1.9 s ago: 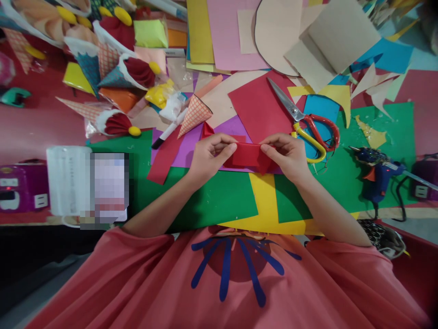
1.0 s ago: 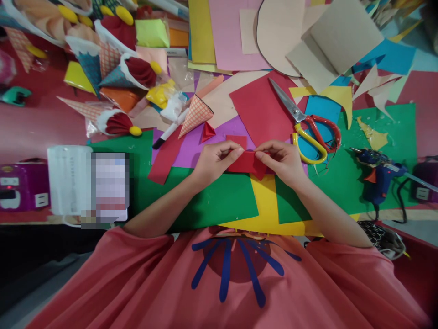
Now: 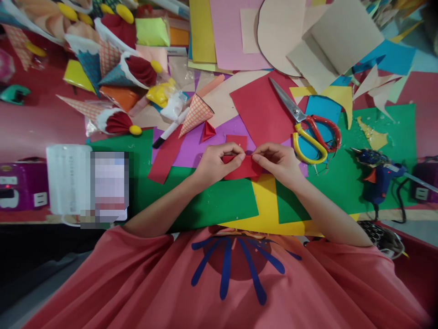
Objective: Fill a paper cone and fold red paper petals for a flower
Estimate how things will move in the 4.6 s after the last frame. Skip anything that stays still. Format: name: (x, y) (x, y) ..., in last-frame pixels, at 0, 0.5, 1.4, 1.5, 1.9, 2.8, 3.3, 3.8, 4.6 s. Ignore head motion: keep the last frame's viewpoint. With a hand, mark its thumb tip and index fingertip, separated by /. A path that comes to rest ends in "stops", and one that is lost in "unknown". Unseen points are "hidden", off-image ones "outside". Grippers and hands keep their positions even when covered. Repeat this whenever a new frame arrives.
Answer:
creased red paper: (245, 167) (245, 171) (248, 169) (248, 170) (254, 170) (251, 160) (249, 157) (251, 161) (257, 157)
left hand: (244, 155)/(243, 160) (246, 161)/(245, 167) (241, 150)/(231, 158) (242, 150)/(229, 157) (243, 152)/(231, 155) (236, 143)/(225, 150) (232, 143)/(227, 151) (238, 147)/(229, 157) (246, 157)/(242, 137)
right hand: (251, 156)/(253, 159) (250, 162)/(252, 165) (256, 159)/(260, 161) (258, 159)/(261, 161) (262, 158)/(266, 161) (276, 150)/(262, 136) (258, 168)/(249, 142) (257, 162)/(251, 152) (261, 148)/(257, 142)

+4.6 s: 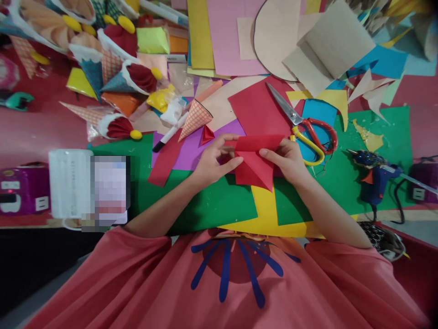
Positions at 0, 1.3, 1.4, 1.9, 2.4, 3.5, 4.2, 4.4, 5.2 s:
creased red paper: (255, 160) (247, 155) (246, 156) (246, 157) (230, 159) (233, 176) (236, 174) stops
scissors with red and yellow handles: (301, 125) (299, 126) (301, 126) (301, 123) (317, 166) (295, 178) (295, 176) (296, 176) (298, 177)
left hand: (244, 159)/(240, 140) (242, 159)/(245, 137) (241, 158)/(245, 136) (239, 158)/(245, 134) (224, 159)/(228, 133) (224, 175)/(235, 148) (225, 174)/(236, 148) (225, 174)/(237, 147) (227, 175)/(241, 147)
right hand: (258, 151)/(255, 145) (299, 138)/(298, 119) (303, 141)/(304, 119) (302, 133)/(304, 116) (306, 177)/(310, 158) (288, 197)/(286, 169) (288, 195)/(285, 170) (289, 194)/(285, 170) (292, 196)/(288, 171)

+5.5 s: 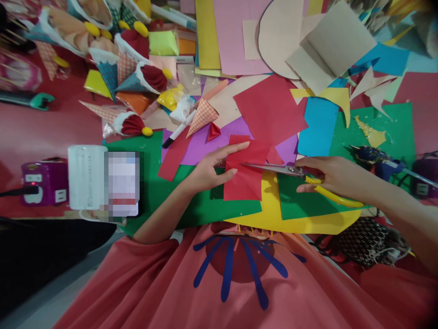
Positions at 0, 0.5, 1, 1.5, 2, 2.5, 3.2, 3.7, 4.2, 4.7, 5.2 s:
creased red paper: (245, 170) (245, 171) (248, 173) (249, 174) (250, 177) (251, 177) (251, 179) (252, 180) (246, 168) (252, 173) (258, 171)
small red paper rectangle: hidden hidden hidden hidden hidden hidden hidden hidden (243, 131) (251, 138) (268, 129)
scissors with red and yellow handles: (300, 173) (301, 174) (298, 174) (297, 174) (297, 175) (297, 176) (297, 176) (297, 176) (304, 148) (306, 114) (309, 116)
left hand: (236, 171)/(249, 144) (235, 172)/(249, 143) (237, 172)/(252, 145) (239, 174)/(254, 146) (243, 174)/(258, 149) (244, 175)/(261, 149) (245, 176)/(260, 150) (246, 177)/(261, 151) (242, 159)/(240, 123) (249, 163)/(252, 131) (258, 162)/(263, 128)
right hand: (294, 190)/(290, 169) (296, 192)/(289, 171) (294, 193)/(288, 169) (295, 194)/(287, 171) (292, 194)/(285, 171) (291, 195)/(283, 174) (292, 197)/(282, 173) (291, 197)/(283, 175) (296, 155)/(299, 141) (308, 130)/(311, 103) (277, 128)/(279, 113)

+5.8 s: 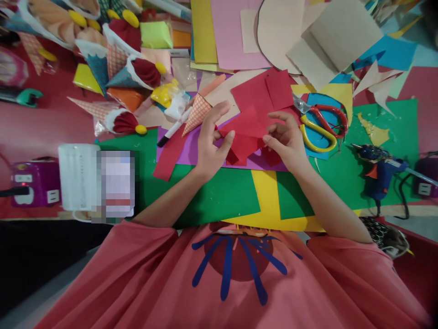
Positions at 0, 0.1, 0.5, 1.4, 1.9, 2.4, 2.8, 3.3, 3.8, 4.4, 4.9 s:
creased red paper: (245, 133) (246, 133) (250, 131) (259, 146) (245, 140) (239, 142) stops
left hand: (238, 132)/(232, 109) (235, 130)/(232, 109) (236, 134)/(227, 112) (254, 162)/(263, 134) (248, 147)/(245, 133) (248, 148)/(239, 134) (250, 148)/(240, 135) (250, 148)/(239, 136) (251, 148)/(239, 137) stops
right hand: (260, 135)/(264, 118) (262, 135)/(266, 119) (267, 135)/(270, 118) (265, 152)/(265, 134) (263, 147)/(262, 135) (254, 151)/(256, 154) (254, 148)/(257, 152) (255, 147)/(258, 151) (255, 148)/(258, 153) (254, 148)/(257, 152) (252, 152)/(257, 155)

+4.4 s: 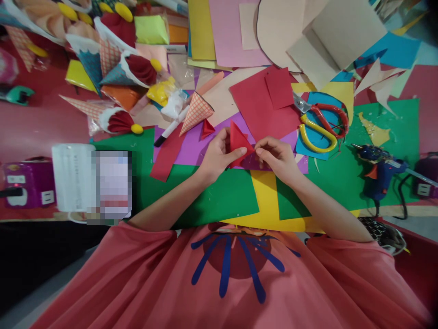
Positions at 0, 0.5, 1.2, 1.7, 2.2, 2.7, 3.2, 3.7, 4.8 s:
creased red paper: (240, 143) (240, 143) (247, 144) (248, 144) (249, 145) (247, 147) (247, 150) (246, 154) (245, 158)
left hand: (250, 149)/(238, 136) (252, 150)/(240, 136) (247, 147)/(237, 133) (242, 145)/(235, 133) (241, 142)/(235, 130) (245, 143)/(234, 132) (249, 143)/(231, 150) (247, 141)/(229, 150) (244, 138)/(228, 147)
right hand: (253, 149)/(256, 153) (251, 152)/(256, 155) (257, 149)/(264, 151) (259, 147)/(266, 149) (259, 148)/(266, 150) (258, 150)/(265, 152) (258, 152)/(265, 153) (258, 153)/(265, 156) (257, 159)/(265, 159)

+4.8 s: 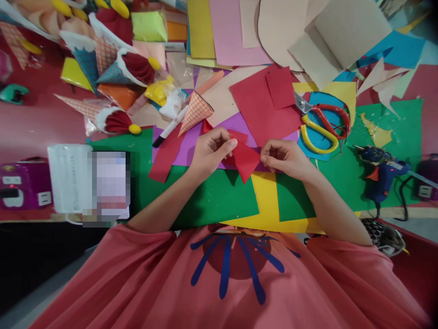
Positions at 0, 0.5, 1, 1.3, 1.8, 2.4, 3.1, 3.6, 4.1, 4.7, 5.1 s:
creased red paper: (245, 159) (246, 159) (252, 157) (252, 155) (253, 155) (250, 149) (254, 145) (253, 140) (257, 137) (259, 136) (260, 134)
left hand: (244, 139)/(228, 148) (243, 140)/(238, 141) (243, 143)/(237, 146) (243, 139)/(239, 139) (242, 139)/(233, 148) (250, 147)/(237, 157) (255, 151)/(238, 161) (252, 146)/(235, 161) (256, 151)/(238, 162) stops
right hand: (257, 160)/(265, 161) (259, 157)/(265, 159) (259, 147)/(264, 153) (259, 146)/(265, 153) (261, 147)/(267, 153) (261, 143)/(268, 152) (265, 141)/(274, 151) (266, 141)/(274, 152) (270, 137)/(276, 149) (272, 135)/(278, 148) (273, 135)/(279, 148)

